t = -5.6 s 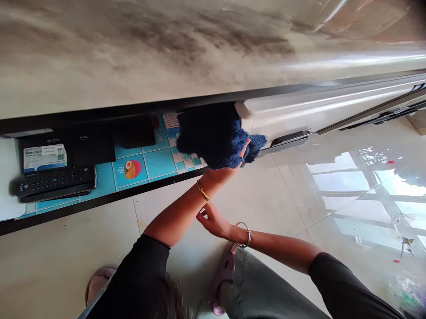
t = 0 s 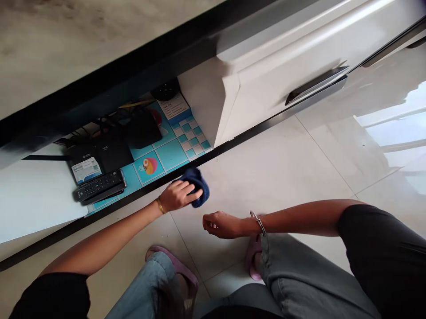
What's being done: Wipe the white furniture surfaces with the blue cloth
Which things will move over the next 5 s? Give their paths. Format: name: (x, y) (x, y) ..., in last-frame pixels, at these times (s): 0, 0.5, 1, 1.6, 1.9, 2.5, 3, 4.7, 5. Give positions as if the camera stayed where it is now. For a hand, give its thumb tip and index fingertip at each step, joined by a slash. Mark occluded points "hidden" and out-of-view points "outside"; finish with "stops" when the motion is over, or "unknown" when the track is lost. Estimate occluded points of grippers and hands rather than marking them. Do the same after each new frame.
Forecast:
dark blue cloth: (194, 186) (180, 180) (199, 152) (167, 163) (148, 222) (162, 185) (46, 275) hidden hidden
left hand: (193, 192)/(201, 189) (177, 191)/(177, 188) (195, 165)/(205, 164) (165, 178)/(171, 164) (144, 221)/(156, 220) (157, 197)/(167, 192) (75, 245)/(71, 235) unknown
right hand: (211, 229)/(207, 231) (210, 231)/(204, 233) (209, 234)/(206, 237) (205, 226)/(202, 228) (209, 232)/(207, 233) (202, 235)/(201, 238) (195, 246)/(194, 248) unknown

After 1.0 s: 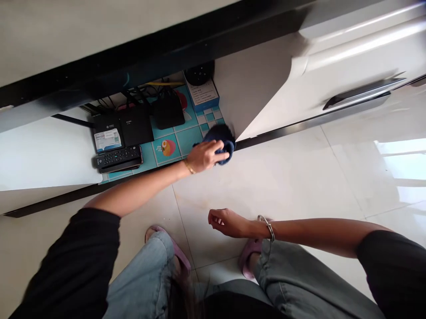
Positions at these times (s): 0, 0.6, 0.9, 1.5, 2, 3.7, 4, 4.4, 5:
dark blue cloth: (220, 142) (185, 148) (156, 201) (175, 169) (58, 229) hidden hidden hidden hidden
left hand: (214, 154)/(223, 156) (180, 162)/(188, 150) (153, 199)/(164, 201) (169, 179)/(178, 177) (86, 207)/(84, 197) unknown
right hand: (215, 223)/(211, 225) (212, 215)/(208, 216) (215, 221)/(212, 222) (207, 223)/(206, 225) (199, 231)/(198, 233) unknown

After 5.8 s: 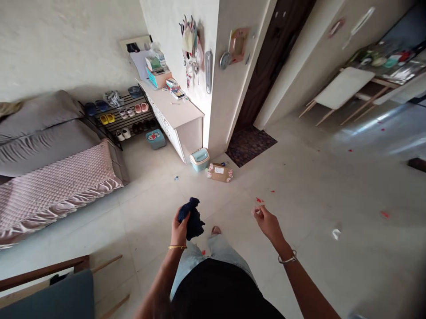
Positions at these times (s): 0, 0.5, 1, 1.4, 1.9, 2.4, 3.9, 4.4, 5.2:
dark blue cloth: (192, 218) (171, 154) (162, 117) (162, 106) (168, 105) (159, 100) (187, 113) (198, 111) (176, 120)
left hand: (189, 210)/(187, 206) (169, 149)/(170, 150) (158, 112)/(160, 120) (157, 100)/(160, 107) (161, 101)/(162, 107) (155, 97)/(157, 100) (186, 113)/(191, 114) (197, 111)/(202, 112) (174, 120)/(179, 121)
right hand: (252, 212)/(253, 214) (194, 152)/(193, 153) (164, 117)/(167, 114) (169, 101)/(172, 106) (176, 96)/(179, 101) (160, 99)/(166, 103) (188, 113)/(194, 115) (199, 111)/(205, 113) (175, 122)/(181, 124)

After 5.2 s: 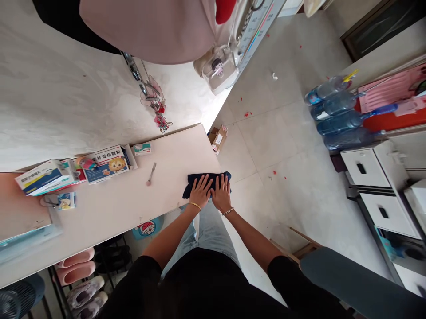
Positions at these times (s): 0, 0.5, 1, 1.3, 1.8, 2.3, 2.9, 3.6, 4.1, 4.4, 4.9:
dark blue cloth: (207, 184) (203, 170) (192, 142) (190, 135) (180, 143) (175, 146) (191, 152) (203, 185) (188, 157) (181, 151) (153, 201)
small white and green box: (142, 149) (142, 149) (142, 149) (142, 149) (142, 149) (142, 149) (142, 149) (142, 149) (142, 149) (146, 149) (121, 180)
small pink-tipped spoon: (151, 174) (151, 174) (151, 174) (151, 174) (151, 174) (151, 174) (151, 174) (151, 174) (143, 169) hidden hidden
left hand: (209, 189)/(212, 178) (205, 174)/(209, 165) (198, 144)/(199, 134) (196, 137)/(197, 127) (178, 145)/(175, 135) (172, 150)/(167, 140) (197, 153)/(196, 142) (176, 185)/(177, 177) (142, 174)/(144, 171) (142, 159)/(141, 145) (129, 185)/(112, 175)
right hand: (211, 187)/(216, 176) (207, 172)/(212, 161) (199, 142)/(203, 132) (197, 135)/(202, 125) (179, 143)/(180, 132) (172, 147)/(170, 136) (199, 151)/(201, 139) (197, 187)/(207, 173) (176, 158)/(185, 142) (168, 154)/(172, 137) (147, 212)/(138, 202)

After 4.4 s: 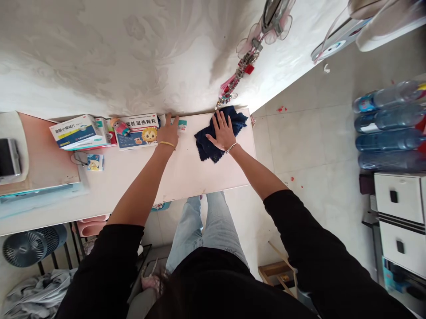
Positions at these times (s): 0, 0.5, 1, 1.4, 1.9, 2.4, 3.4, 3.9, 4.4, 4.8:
dark blue cloth: (219, 135) (180, 182) (205, 154) (212, 175) (203, 163) (228, 157) (225, 136) (239, 169) (171, 187) (244, 175)
small white and green box: (181, 124) (154, 153) (171, 185) (169, 181) (154, 176) (154, 176) (153, 178) (152, 178) (140, 178) (140, 179)
left hand: (176, 134)/(178, 118) (162, 161)/(148, 145) (179, 187)/(167, 179) (176, 184)/(164, 176) (159, 180)/(142, 172) (159, 181)/(144, 176) (160, 181)/(143, 176) (159, 181)/(144, 177) (142, 180)/(141, 181) (143, 180)/(141, 181)
right hand: (205, 134)/(212, 116) (173, 192)/(165, 180) (196, 160)/(190, 147) (204, 183)/(195, 174) (190, 157)/(187, 145) (213, 153)/(219, 138) (210, 136)/(207, 124) (225, 174)/(226, 160) (162, 198)/(156, 185) (231, 181)/(231, 167)

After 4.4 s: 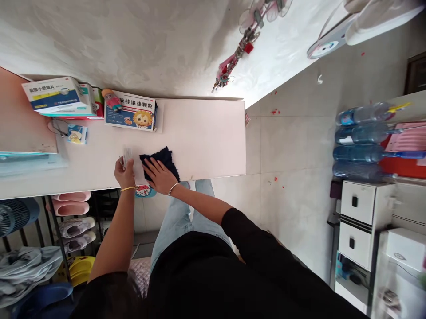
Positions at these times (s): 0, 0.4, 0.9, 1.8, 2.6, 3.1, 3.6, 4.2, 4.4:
dark blue cloth: (160, 169) (232, 164) (150, 173) (142, 172) (233, 157) (207, 121) (202, 140) (196, 164) (195, 159)
small white and green box: (128, 157) (127, 157) (112, 161) (87, 167) (145, 150) (141, 135) (182, 112) (216, 122) (216, 122)
left hand: (129, 158)/(128, 159) (131, 158)/(128, 160) (115, 164)/(116, 167) (92, 170)/(96, 175) (149, 155)/(144, 151) (150, 141)/(139, 136) (188, 121)/(178, 107) (214, 129)/(211, 108) (203, 110)/(204, 108)
right hand: (149, 179)/(144, 165) (219, 169)/(222, 156) (137, 186)/(130, 173) (138, 181)/(123, 176) (223, 157)/(225, 145) (194, 112)/(203, 99) unknown

